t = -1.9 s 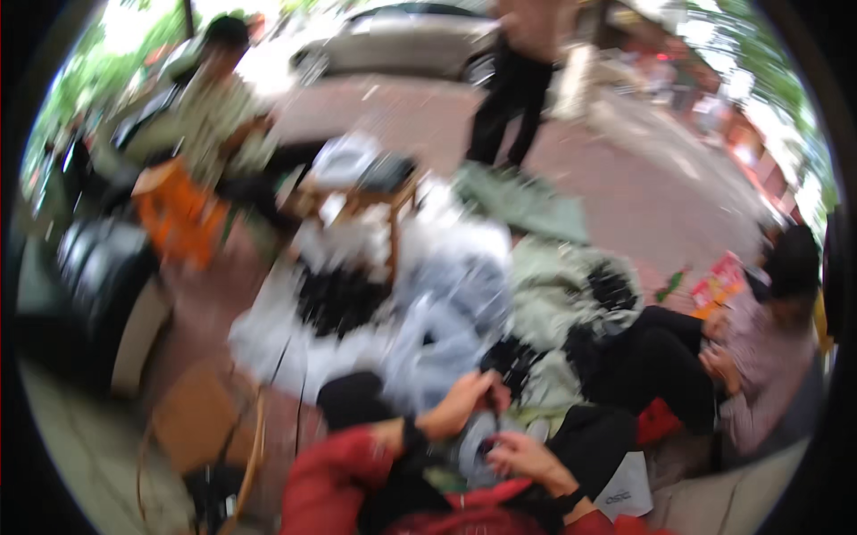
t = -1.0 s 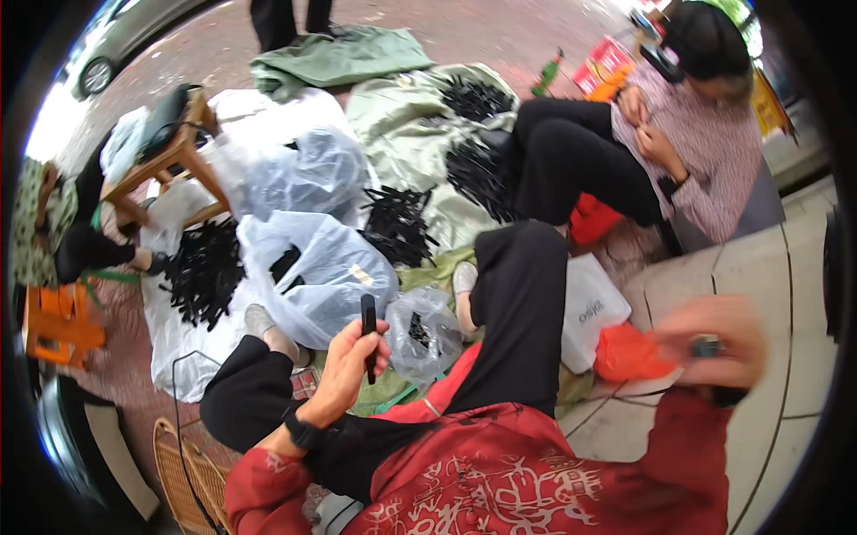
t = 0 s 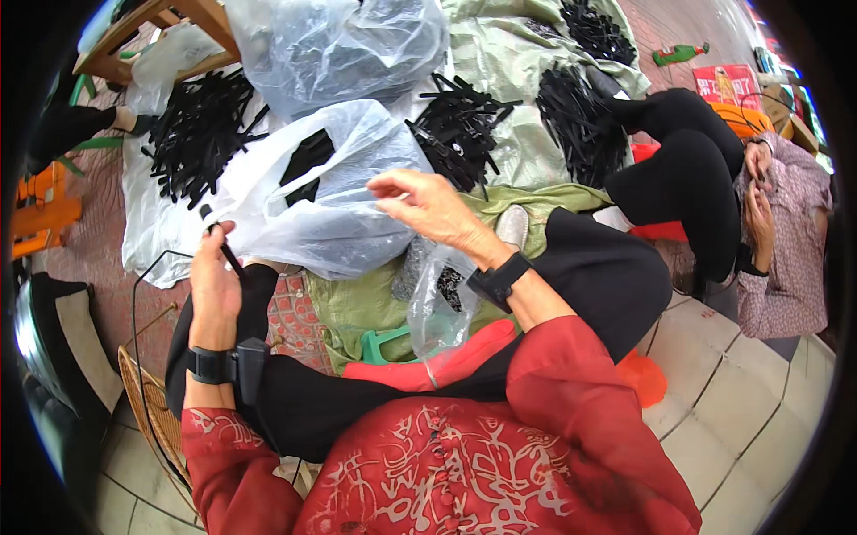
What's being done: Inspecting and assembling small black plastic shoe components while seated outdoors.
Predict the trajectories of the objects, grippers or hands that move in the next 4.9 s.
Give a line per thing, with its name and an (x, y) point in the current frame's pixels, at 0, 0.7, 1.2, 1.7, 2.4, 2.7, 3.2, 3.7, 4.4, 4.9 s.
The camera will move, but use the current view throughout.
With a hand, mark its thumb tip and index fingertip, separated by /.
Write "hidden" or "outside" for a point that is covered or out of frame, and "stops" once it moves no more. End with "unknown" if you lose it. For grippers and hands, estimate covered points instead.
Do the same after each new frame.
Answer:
black plastic strap: (222, 242) (280, 233) (260, 235) (285, 222) (377, 237) (378, 218) (386, 241) (473, 300) (431, 297) (451, 266)
white plastic bag of black straps: (325, 190) (345, 189) (342, 194) (333, 194) stops
small clear bag of metal buckles: (437, 292) (437, 292) (437, 292) (437, 292) (449, 265) (454, 271) (463, 278) stops
small metal buckle: hidden hidden hidden hidden hidden hidden (479, 292) (566, 301) (504, 275) (528, 206)
left hand: (218, 220)/(230, 218) (283, 239)/(292, 244) (276, 231)/(278, 235) (285, 232)/(310, 224) (378, 231)/(384, 231) (382, 215)/(377, 200) (410, 226)/(400, 213) (488, 287)/(489, 279) (447, 298)/(447, 288) (460, 272)/(468, 263)
right hand: (381, 203)/(372, 184) (403, 231)/(396, 192) (398, 264)/(393, 256) (478, 275)/(466, 270) (439, 272)/(445, 263) (448, 275)/(450, 267) (487, 302)/(482, 301) (578, 309)/(569, 293) (521, 286)/(517, 253) (546, 220)/(533, 189)

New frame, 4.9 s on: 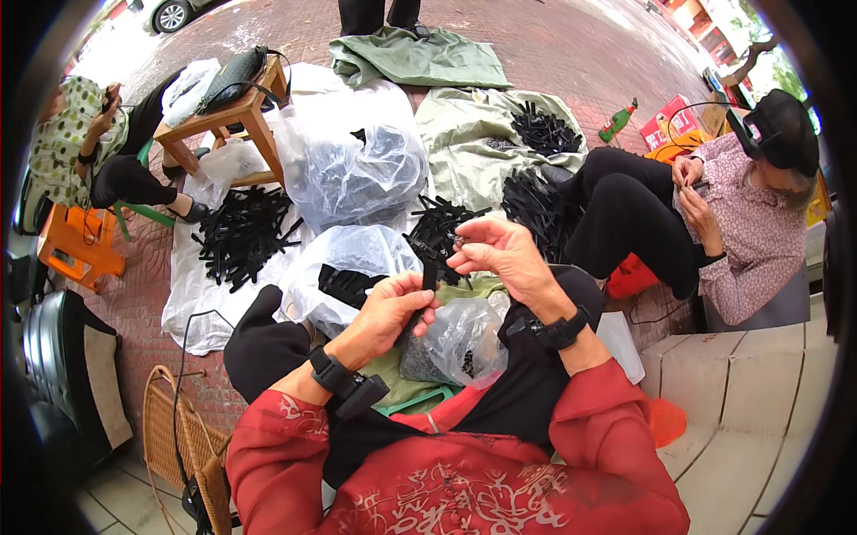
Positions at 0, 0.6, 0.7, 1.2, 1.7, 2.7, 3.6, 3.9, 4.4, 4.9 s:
black plastic strap: (424, 290) (414, 283) (414, 285) (391, 273) (384, 275) (409, 291) (404, 274) (375, 250) (364, 247) (399, 261)
small metal buckle: (459, 242) (441, 244) (443, 243) (437, 253) (401, 242) (446, 233) (445, 248) (432, 234) (382, 240) (435, 223)
left hand: (430, 293)/(435, 289) (423, 277)/(426, 279) (426, 277)/(428, 280) (400, 266)/(402, 268) (386, 267)/(392, 262) (414, 259)/(426, 263) (412, 263)/(409, 260) (383, 230)/(372, 226) (365, 232)/(364, 231) (401, 257)/(400, 242)
right hand: (470, 246)/(462, 234) (449, 241)/(442, 232) (450, 241)/(443, 232) (439, 251)/(436, 219) (404, 246)/(396, 235) (455, 230)/(448, 224) (453, 242)/(447, 238) (438, 232)/(431, 218) (382, 236)/(388, 202) (446, 222)/(436, 211)

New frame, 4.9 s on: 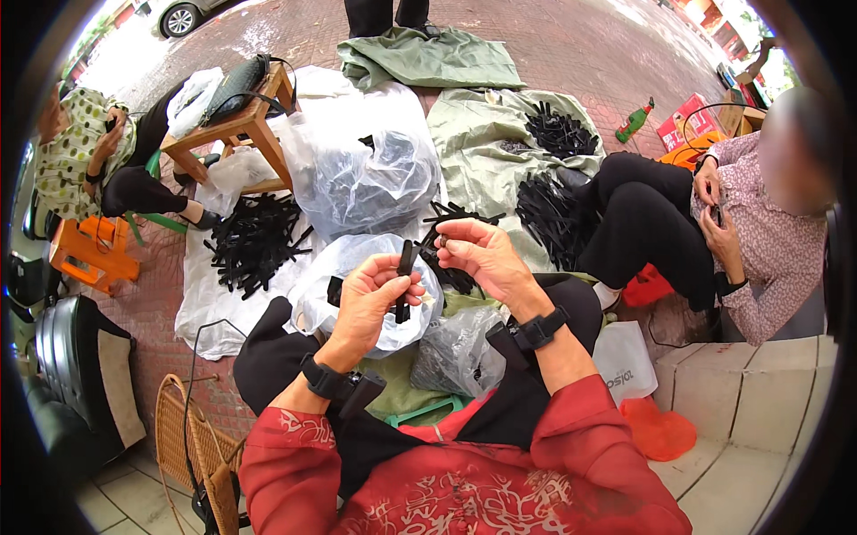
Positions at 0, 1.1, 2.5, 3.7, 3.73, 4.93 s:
black plastic strap: (403, 281) (415, 288) (440, 290) (445, 332) stops
small metal buckle: (441, 241) (432, 262) (445, 287) (446, 329) (445, 329) (447, 322)
left hand: (404, 277)/(405, 261) (417, 287)/(422, 280) (434, 295)/(440, 292) (430, 333)/(429, 335) (431, 335)/(429, 337) (435, 328)/(440, 325)
right hand: (452, 240)/(441, 228) (439, 270)/(430, 252) (453, 290)/(442, 278) (436, 354)/(430, 337) (435, 354)/(429, 336) (460, 326)/(447, 311)

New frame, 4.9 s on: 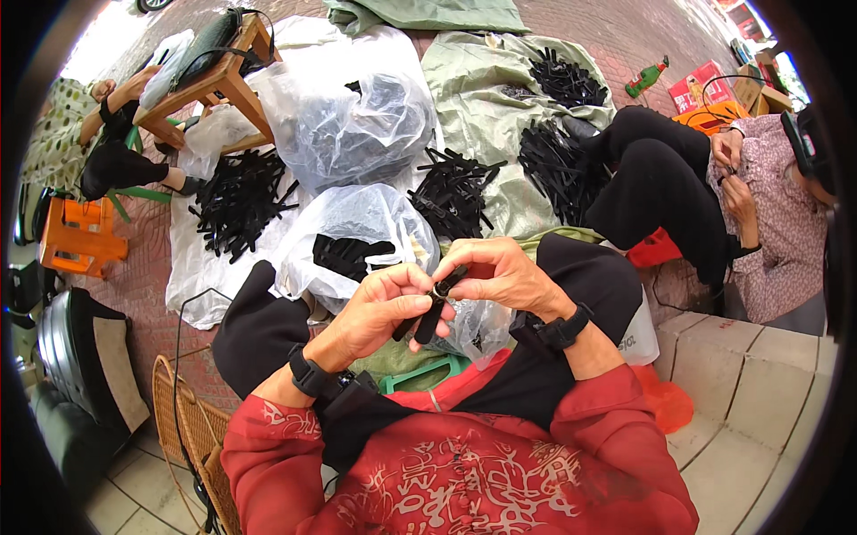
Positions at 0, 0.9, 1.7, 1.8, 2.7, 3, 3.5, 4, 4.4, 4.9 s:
black plastic strap: (437, 300) (437, 270) (440, 279) (441, 279) (448, 286) (446, 288) (456, 304) (449, 308) (436, 315) (438, 308)
small metal buckle: (441, 290) (437, 270) (436, 280) (436, 281) (441, 288) (440, 289) (450, 308) (445, 311) (436, 316) (435, 309)
left hand: (426, 298)/(432, 293) (429, 273)/(436, 266) (429, 288)/(426, 290) (429, 289)/(427, 291) (436, 288)/(446, 289) (437, 291)/(439, 295) (441, 318)/(438, 321) (435, 310)/(433, 316) (428, 313)/(418, 319) (427, 310)/(424, 316)
right hand: (455, 295)/(440, 278) (449, 276)/(441, 263) (447, 282)/(442, 267) (448, 284)/(443, 268) (456, 292)/(440, 277) (451, 300)/(440, 282) (460, 317)/(450, 298) (458, 314)/(446, 299) (448, 317)/(438, 307) (442, 319)/(434, 301)

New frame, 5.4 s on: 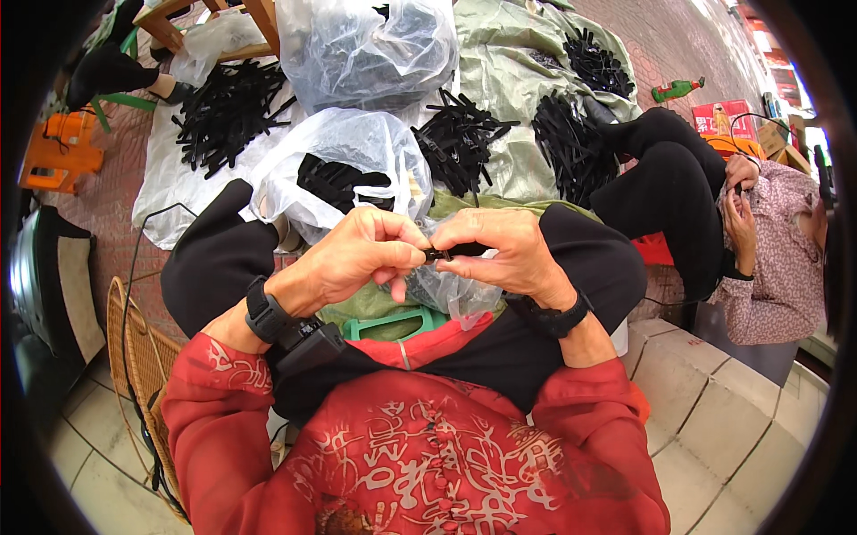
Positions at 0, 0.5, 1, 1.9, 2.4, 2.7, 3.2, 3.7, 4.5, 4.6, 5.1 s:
black plastic strap: (443, 253) (441, 254) (442, 249) (437, 240) (432, 232) (433, 236) (433, 242) (432, 250) (425, 242) (425, 245) (429, 234)
small metal buckle: (438, 254) (433, 256) (433, 249) (442, 241) (440, 233) (439, 237) (436, 242) (433, 250) (429, 245) (429, 248) (430, 234)
left hand: (422, 255)/(425, 255) (419, 259)/(422, 262) (423, 249)/(421, 254) (429, 238)/(438, 233) (427, 233)/(442, 228) (426, 234)/(437, 231) (426, 235)/(433, 235) (426, 242)/(426, 245) (419, 241)/(420, 243) (418, 242)/(419, 244) (424, 238)/(437, 235)
right hand: (444, 266)/(441, 242) (444, 264)/(441, 245) (443, 261)/(436, 237) (454, 243)/(442, 230) (454, 234)/(450, 226) (450, 237)/(446, 228) unknown

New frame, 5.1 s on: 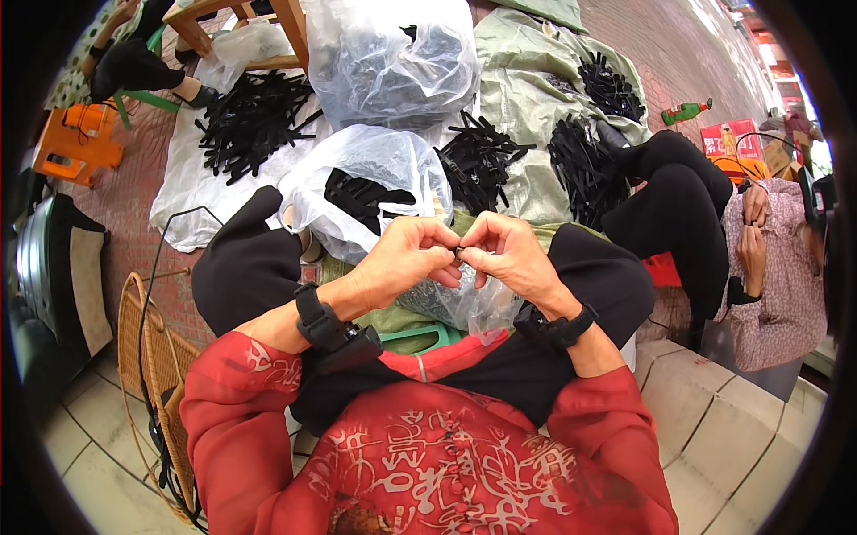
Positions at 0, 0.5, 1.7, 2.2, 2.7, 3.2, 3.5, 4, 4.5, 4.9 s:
black plastic strap: (457, 251) (460, 244) (458, 246) (464, 234) (474, 246) (486, 237) (484, 230) (481, 219) stops
small metal buckle: (458, 251) (460, 244) (466, 235) (471, 230) (475, 247) (491, 241) (492, 233) (492, 221) stops
left hand: (453, 255)/(464, 252) (456, 244)/(460, 245) (462, 245)/(463, 238) (462, 244)/(458, 247) (463, 241)/(471, 250) (481, 232)/(497, 232) (484, 234)/(498, 222) (481, 225)/(490, 208) stops
right hand: (464, 251)/(465, 247) (467, 241)/(464, 236) (482, 249)/(481, 239) (496, 232)/(496, 223) (502, 235)/(507, 226) (523, 226)/(517, 206) (522, 220)/(504, 218) (529, 205)/(518, 218) (509, 215)/(512, 230) (510, 219)/(504, 214)

